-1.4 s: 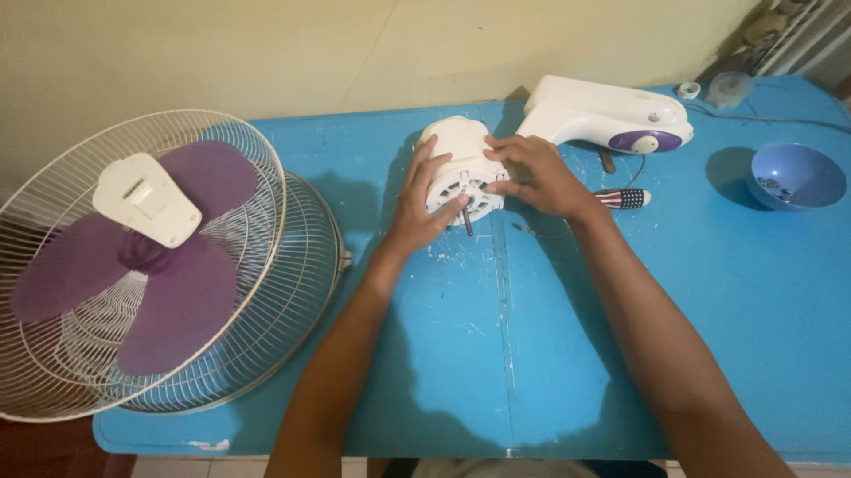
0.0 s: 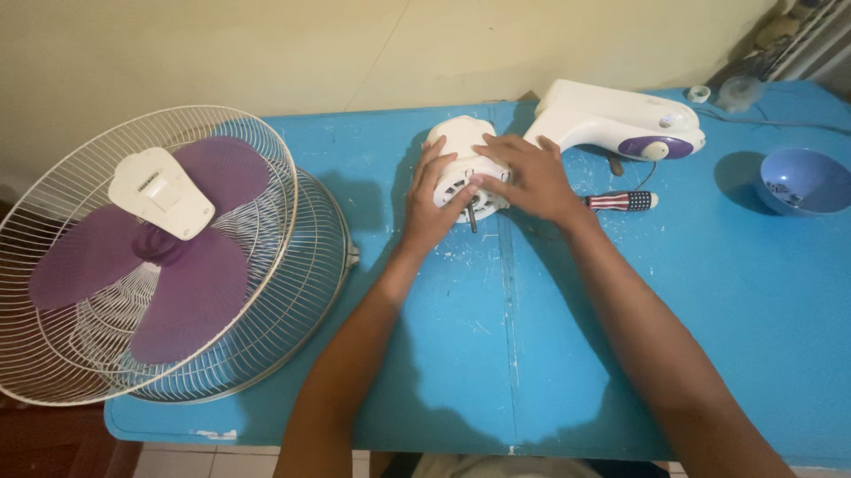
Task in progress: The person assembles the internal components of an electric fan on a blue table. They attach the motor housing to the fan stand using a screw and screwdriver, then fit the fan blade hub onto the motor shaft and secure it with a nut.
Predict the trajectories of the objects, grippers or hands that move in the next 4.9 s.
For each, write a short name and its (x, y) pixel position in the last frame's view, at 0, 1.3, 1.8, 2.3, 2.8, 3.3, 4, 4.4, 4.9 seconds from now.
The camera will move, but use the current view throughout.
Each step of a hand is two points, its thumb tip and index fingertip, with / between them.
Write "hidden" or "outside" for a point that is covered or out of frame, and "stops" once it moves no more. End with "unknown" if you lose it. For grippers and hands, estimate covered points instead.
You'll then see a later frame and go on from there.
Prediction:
white fan motor housing with attached stand: (465, 162) (454, 149) (444, 132) (440, 129) stops
left hand: (472, 189)/(454, 157) (437, 128)/(424, 110) (462, 161)/(423, 107) (457, 153)/(427, 104) (467, 153)/(412, 102) (477, 141)/(403, 110) (476, 149)/(412, 104) (453, 156)/(430, 112) (456, 154)/(428, 115)
right hand: (477, 191)/(478, 148) (491, 182)/(494, 108) (469, 147)/(465, 97) (463, 145)/(453, 116) (463, 143)/(457, 115) (464, 137)/(455, 114) (465, 150)/(454, 113) (466, 143)/(462, 113) (467, 142)/(461, 113)

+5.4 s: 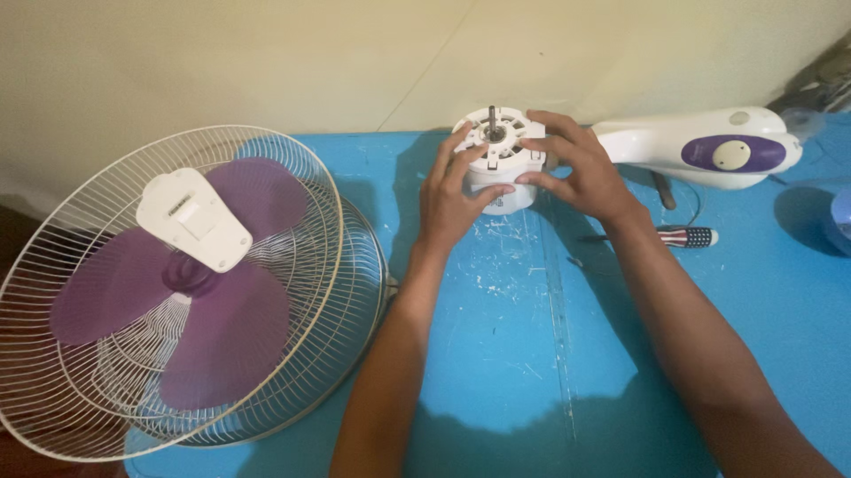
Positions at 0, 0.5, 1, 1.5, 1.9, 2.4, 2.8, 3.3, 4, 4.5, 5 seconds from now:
white fan motor housing with attached stand: (500, 157) (500, 158) (507, 162) (515, 155) (522, 156) (520, 156) (523, 159) (523, 158) (526, 177) (527, 191) (528, 183)
left hand: (512, 191)/(485, 147) (512, 190)/(486, 153) (517, 196)/(489, 152) (536, 202)/(506, 135) (541, 197)/(509, 135) (536, 194)/(498, 122) (538, 195)/(502, 122) (540, 196)/(502, 124) (544, 223)/(502, 163) (537, 241)/(491, 167) (534, 257)/(494, 169)
right hand: (523, 185)/(521, 143) (522, 179)/(519, 144) (542, 156)/(528, 146) (551, 168)/(545, 120) (556, 167)/(552, 123) (547, 173)/(549, 123) (549, 177)/(551, 123) (550, 163)/(554, 124) (555, 220)/(566, 143) (552, 235)/(562, 163) (549, 235)/(558, 178)

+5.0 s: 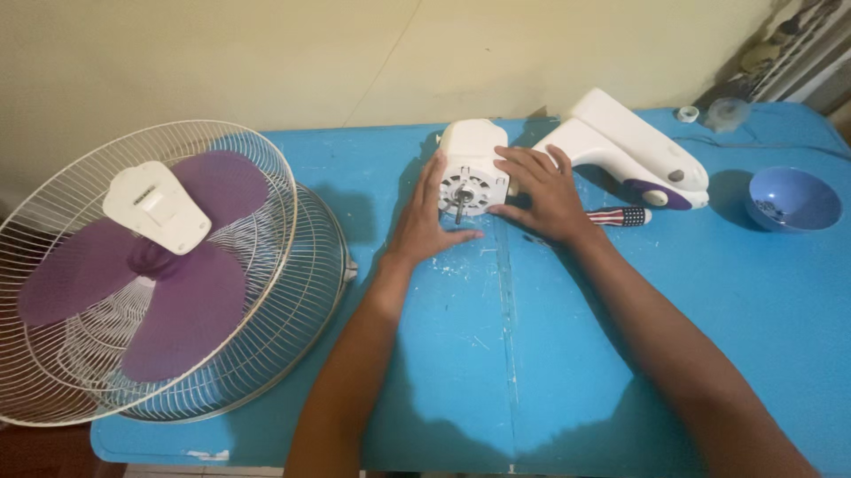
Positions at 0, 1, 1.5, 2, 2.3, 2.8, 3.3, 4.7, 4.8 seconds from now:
white fan motor housing with attached stand: (473, 169) (479, 157) (479, 157) (479, 157) (479, 157) (479, 157) (479, 157) (479, 153) (480, 150)
blue bowl of screws: (794, 199) (794, 199) (794, 199) (794, 199) (794, 199) (784, 189) (782, 183) (602, 239) (602, 239)
left hand: (480, 236)/(438, 155) (557, 265)/(562, 257) (785, 184)/(797, 191) (790, 187)/(778, 191) (783, 191)/(772, 195) (792, 213)/(816, 205) (570, 256)/(571, 252) (487, 218)/(464, 179) (477, 212)/(451, 160)
right hand: (492, 215)/(497, 162) (698, 216)/(699, 204) (839, 205)/(847, 194) (849, 187)/outside (844, 185)/outside (815, 195)/(828, 181) (780, 215)/(810, 214) (578, 168)/(574, 115) (567, 173)/(545, 114)

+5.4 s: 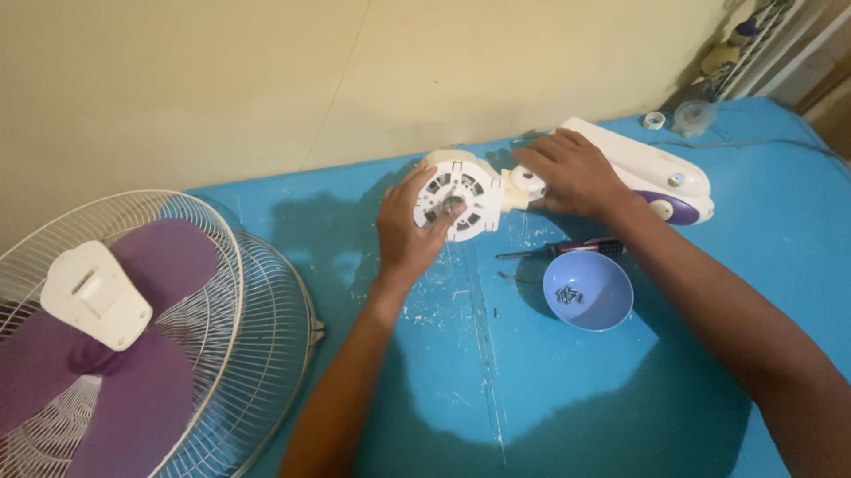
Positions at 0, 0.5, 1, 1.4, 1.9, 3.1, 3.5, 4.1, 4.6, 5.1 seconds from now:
white fan motor housing with attached stand: (460, 195) (467, 196) (474, 200) (476, 200) (474, 204) (474, 199) (478, 199) stops
left hand: (462, 208)/(432, 170) (491, 228)/(443, 171) (499, 236)/(448, 171) (502, 245)/(454, 170) (482, 222)/(459, 179) (477, 216)/(459, 169) (478, 214)/(462, 170) (498, 232)/(466, 165) (499, 239)/(469, 164) (496, 240)/(473, 165)
right hand: (534, 203)/(518, 155) (531, 204)/(524, 162) (541, 196)/(527, 165) (532, 190)/(530, 165) (540, 197)/(517, 161) (557, 210)/(545, 166) (529, 161)/(552, 178) (524, 147)/(548, 167) (526, 139)/(557, 164) (526, 140)/(553, 163)

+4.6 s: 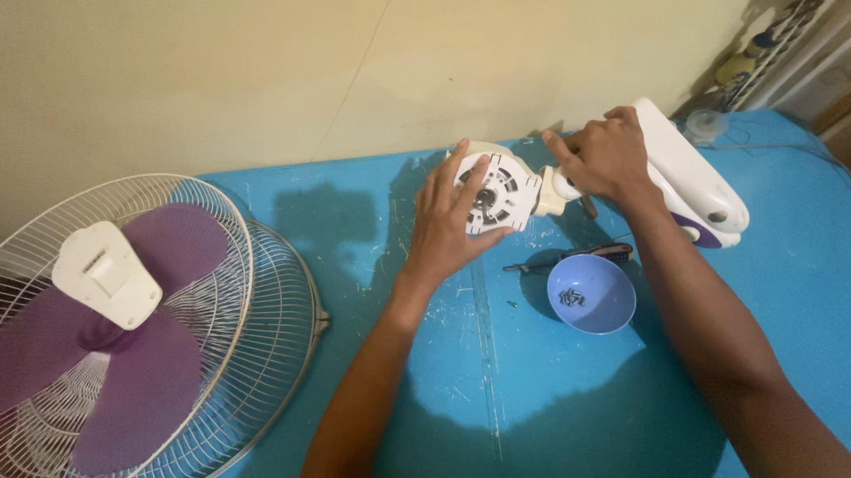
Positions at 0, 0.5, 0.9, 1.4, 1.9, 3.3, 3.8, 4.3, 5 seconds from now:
left hand: (511, 236)/(487, 158) (508, 237)/(490, 159) (512, 237)/(491, 160) (511, 235)/(486, 158) (507, 236)/(484, 160) (505, 227)/(477, 156) (506, 225)/(476, 153) (507, 225)/(471, 150) (507, 227)/(468, 150)
right hand: (544, 136)/(572, 164) (544, 138)/(569, 162) (549, 133)/(574, 162) (534, 168)/(570, 167) (544, 214)/(555, 165) (583, 159)/(549, 178) (569, 164)/(545, 163) (551, 157)/(546, 155) (556, 160)/(540, 165)

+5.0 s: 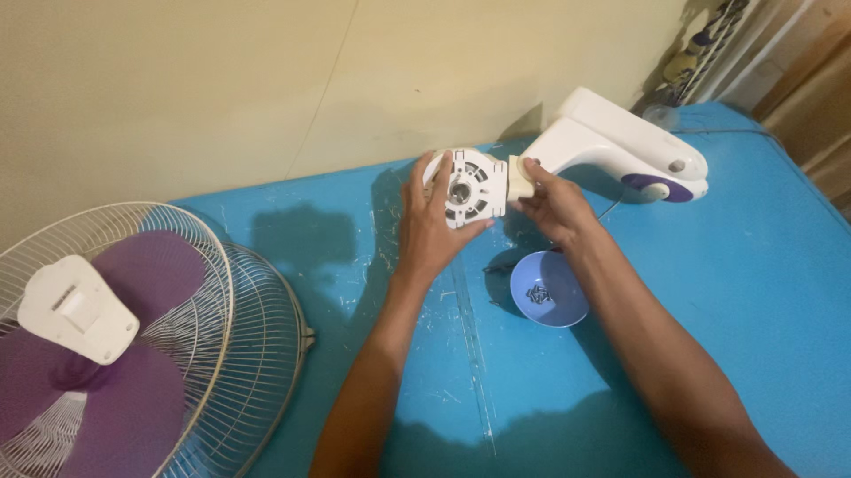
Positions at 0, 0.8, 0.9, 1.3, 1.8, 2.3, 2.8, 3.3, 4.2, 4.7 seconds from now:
left hand: (490, 227)/(447, 155) (490, 224)/(450, 149) (490, 223)/(448, 149) (493, 221)/(448, 151) (493, 219)/(451, 149) (488, 224)/(459, 146) (497, 227)/(449, 162) (488, 315)/(495, 290) (464, 162)/(468, 152) (461, 166)/(465, 160)
right hand: (530, 161)/(515, 168) (537, 152)/(522, 160) (537, 151)/(522, 160) (538, 150)/(523, 158) (538, 151)/(522, 158) (540, 151)/(519, 157) (542, 152)/(524, 156) stops

